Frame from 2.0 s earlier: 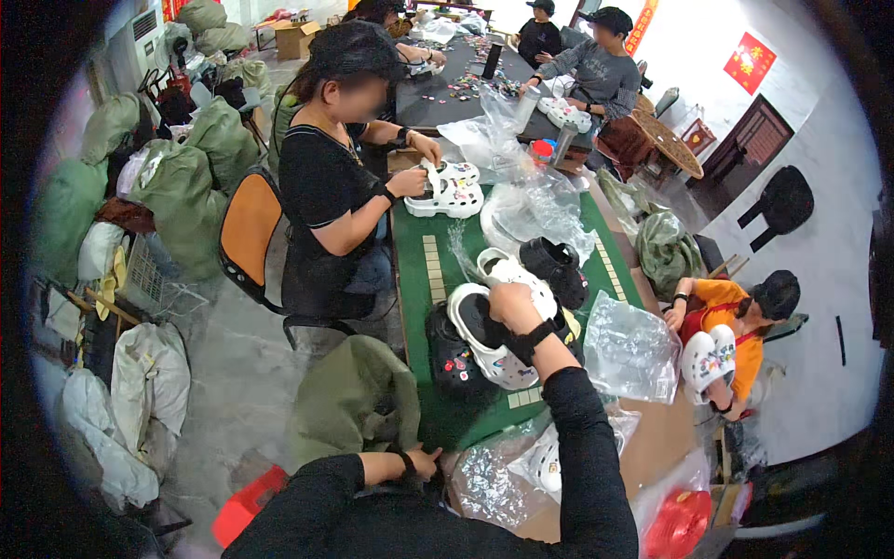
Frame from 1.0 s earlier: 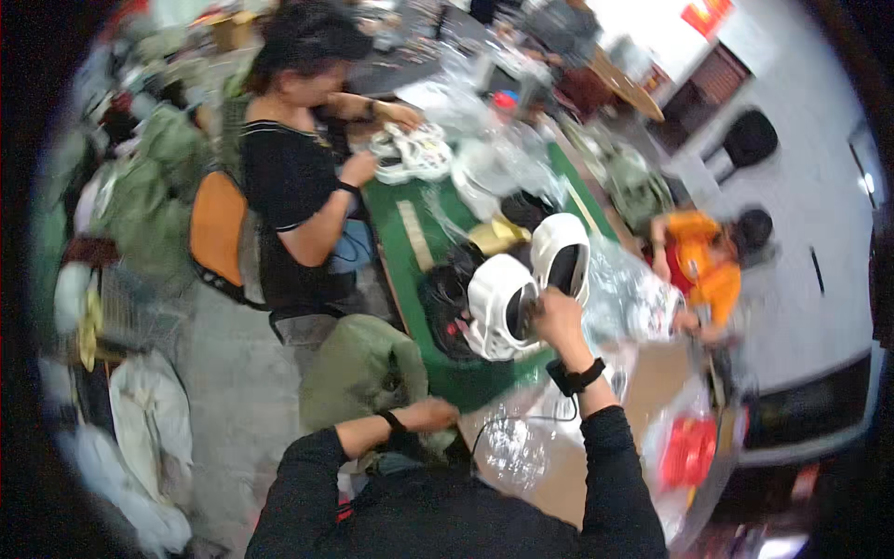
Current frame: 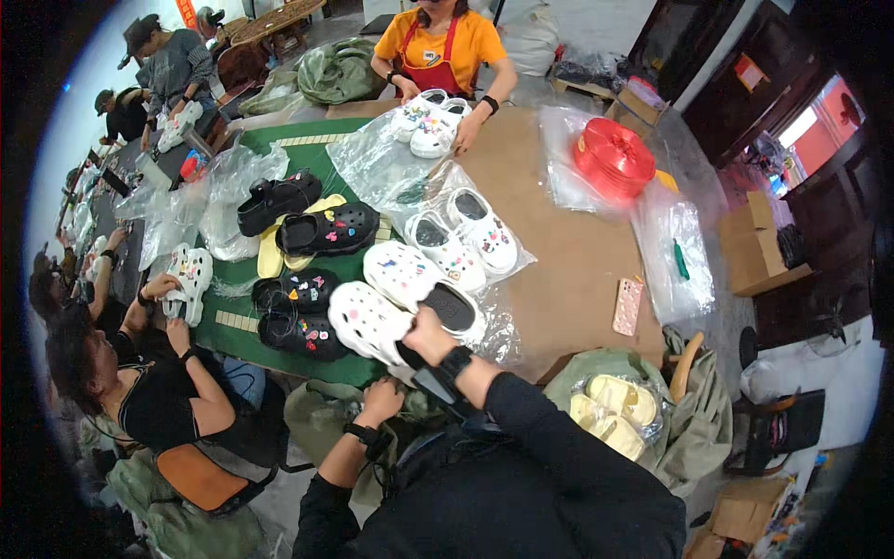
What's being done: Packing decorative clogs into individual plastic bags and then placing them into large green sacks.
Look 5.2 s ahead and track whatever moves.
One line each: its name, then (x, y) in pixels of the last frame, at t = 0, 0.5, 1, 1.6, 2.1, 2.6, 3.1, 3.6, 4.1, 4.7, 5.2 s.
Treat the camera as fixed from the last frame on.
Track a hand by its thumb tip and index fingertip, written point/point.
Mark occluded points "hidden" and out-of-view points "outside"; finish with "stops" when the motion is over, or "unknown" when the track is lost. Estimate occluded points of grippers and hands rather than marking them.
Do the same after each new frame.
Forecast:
pair of white clogs with charms: (401, 307) (373, 262) stops
white clogs in a clear plastic bag: (464, 240) (465, 228) (445, 235) (480, 296) (307, 433) (344, 457) (319, 452) (351, 443) (361, 438) (357, 445) (357, 445)
large green sack for white clogs: (342, 419) (357, 428) (356, 431) (357, 431) (344, 433) (348, 433) (327, 447) (341, 435) (348, 428) (354, 428) (356, 425)
left hand: (398, 397)/(392, 390) (370, 438)/(340, 421) (387, 451)/(362, 445) (382, 456)/(353, 458) (376, 454)/(354, 457) (322, 484)/(322, 476) (315, 482)/(315, 480) (339, 481)/(339, 476) (358, 467)/(343, 464) (360, 459)/(331, 455) (351, 458)/(320, 456)
right hand: (399, 325)/(389, 312) (440, 228)/(448, 218) (476, 208)/(479, 205) (531, 240)/(528, 249) (383, 369)/(386, 375) (355, 426)/(360, 428) (344, 462)/(350, 464) (365, 469)/(366, 464) (378, 469)/(377, 470) (414, 437)/(402, 419) (415, 433)/(398, 419)

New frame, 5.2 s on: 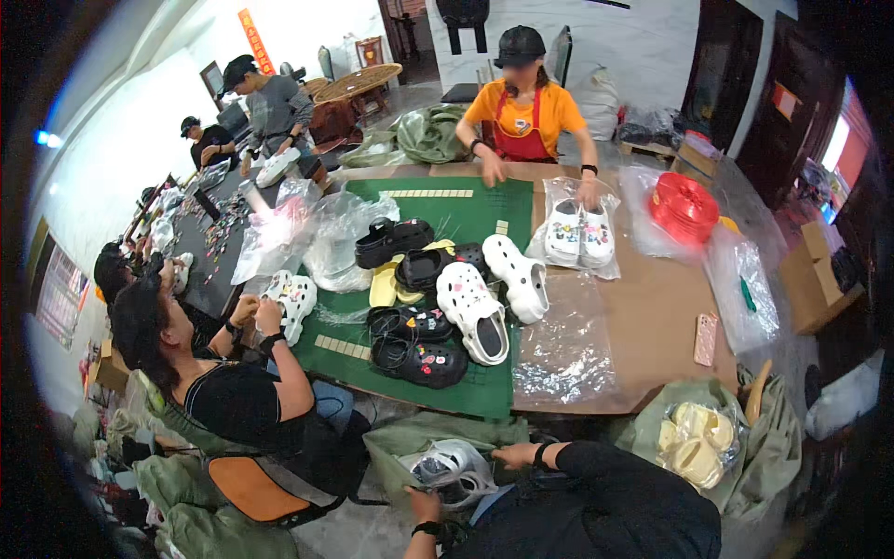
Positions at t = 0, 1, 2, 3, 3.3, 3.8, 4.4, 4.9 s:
right hand: (504, 467)/(488, 454) (506, 401)/(495, 374) (819, 377)/(796, 440) (479, 386)/(478, 359) (503, 294)/(522, 268) (516, 398)/(514, 380) (521, 376)/(507, 355) (494, 353)/(472, 324)

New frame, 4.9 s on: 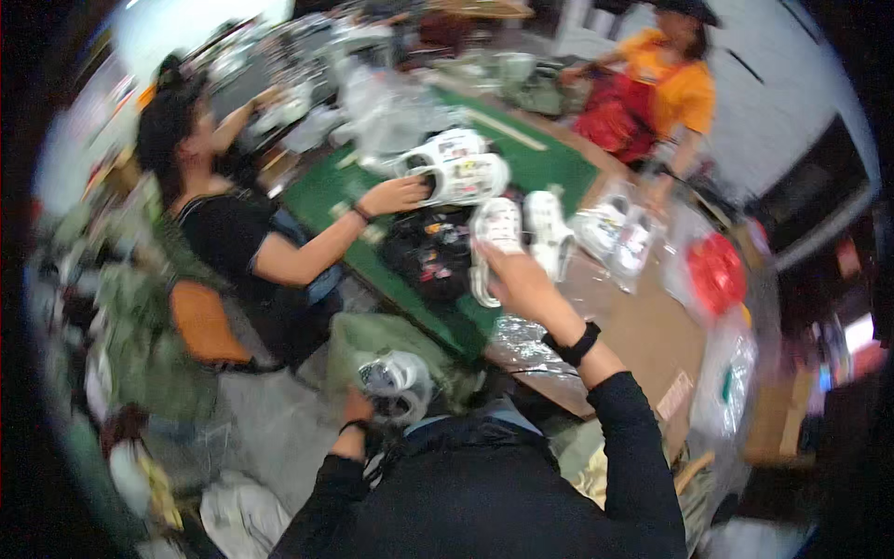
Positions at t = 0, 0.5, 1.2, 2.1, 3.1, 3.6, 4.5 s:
pair of white clogs with charms: (521, 240) (521, 240) (521, 240) (535, 250) (570, 272) (584, 307) (584, 307)
large green sack for white clogs: (394, 366) (394, 352) (411, 368) (407, 378) (402, 380) (391, 369) (414, 393)
left hand: (392, 387)/(373, 371) (377, 412)/(350, 409) (383, 395)/(360, 381) (384, 404)/(358, 389) (379, 406)/(355, 391) (372, 397)/(351, 385) (344, 408)/(343, 407)
right hand: (524, 293)/(520, 256) (313, 468)/(265, 473) (503, 394)/(504, 387) (517, 269)/(537, 264) (574, 281)/(579, 268) (466, 366)/(469, 346) (468, 386)/(473, 384)

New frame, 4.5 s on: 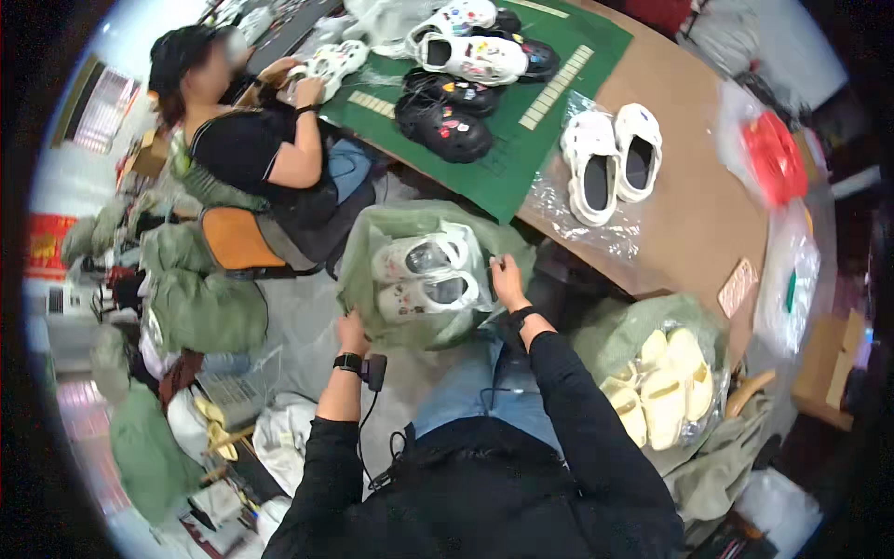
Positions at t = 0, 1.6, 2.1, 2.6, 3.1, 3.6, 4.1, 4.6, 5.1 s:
large green sack for white clogs: (433, 277) (418, 287) (406, 256) (421, 239) (404, 231) (413, 237) (442, 243) (443, 250) (439, 254)
left hand: (360, 306)/(361, 306) (339, 308)/(347, 308) (293, 262)/(313, 267) (292, 222)/(308, 222) (312, 195)/(314, 189) (395, 306)/(403, 278) (396, 263)/(411, 257) (393, 286)/(398, 270) (425, 347)/(434, 335)
right hand: (490, 261)/(498, 259) (548, 297)/(564, 315) (536, 232)/(523, 233) (559, 225)/(547, 228) (513, 216)/(502, 217) (472, 216)/(474, 224) (528, 355)/(540, 348) (559, 436)/(600, 425) (568, 426)/(608, 419)

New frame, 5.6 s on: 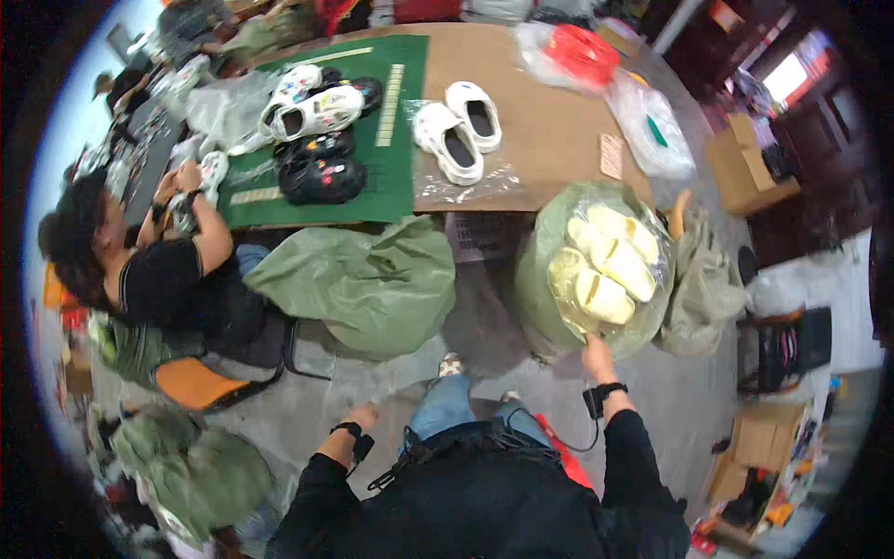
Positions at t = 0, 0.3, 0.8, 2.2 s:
green sack of yellow slippers: (598, 273) (595, 275) (544, 310) (427, 414)
left hand: (377, 412)/(375, 409) (408, 434)/(406, 435) (423, 511)/(420, 509) (270, 513)/(272, 511)
right hand: (590, 346)/(589, 340) (567, 340)/(570, 343) (595, 378)/(594, 364) (400, 450)/(395, 450)

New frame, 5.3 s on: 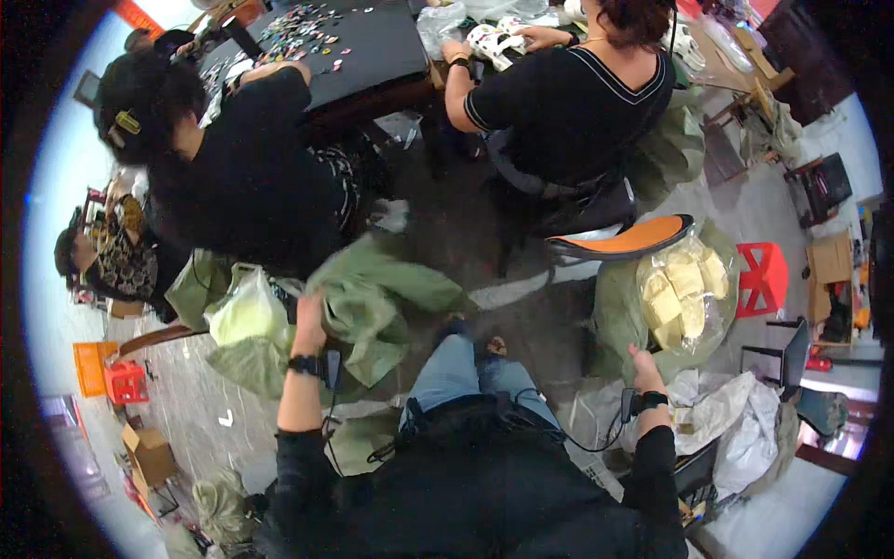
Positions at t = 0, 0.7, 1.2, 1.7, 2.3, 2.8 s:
green sack of yellow slippers: (668, 300) (641, 326) (610, 320) (605, 318) (613, 337) (523, 341)
limp crumpled green sack: (370, 296) (378, 345) (383, 330) (394, 315) (399, 313) (377, 303)
left hand: (331, 290)/(337, 280) (360, 363)/(351, 362) (329, 416)/(328, 412) (360, 340)/(350, 341) (368, 320)/(366, 319) (320, 362)/(324, 361)
right hand: (630, 353)/(629, 354) (625, 376)/(634, 360) (596, 352)/(598, 345) (552, 299)/(554, 287) (569, 333)/(568, 318) (513, 282)/(504, 271)

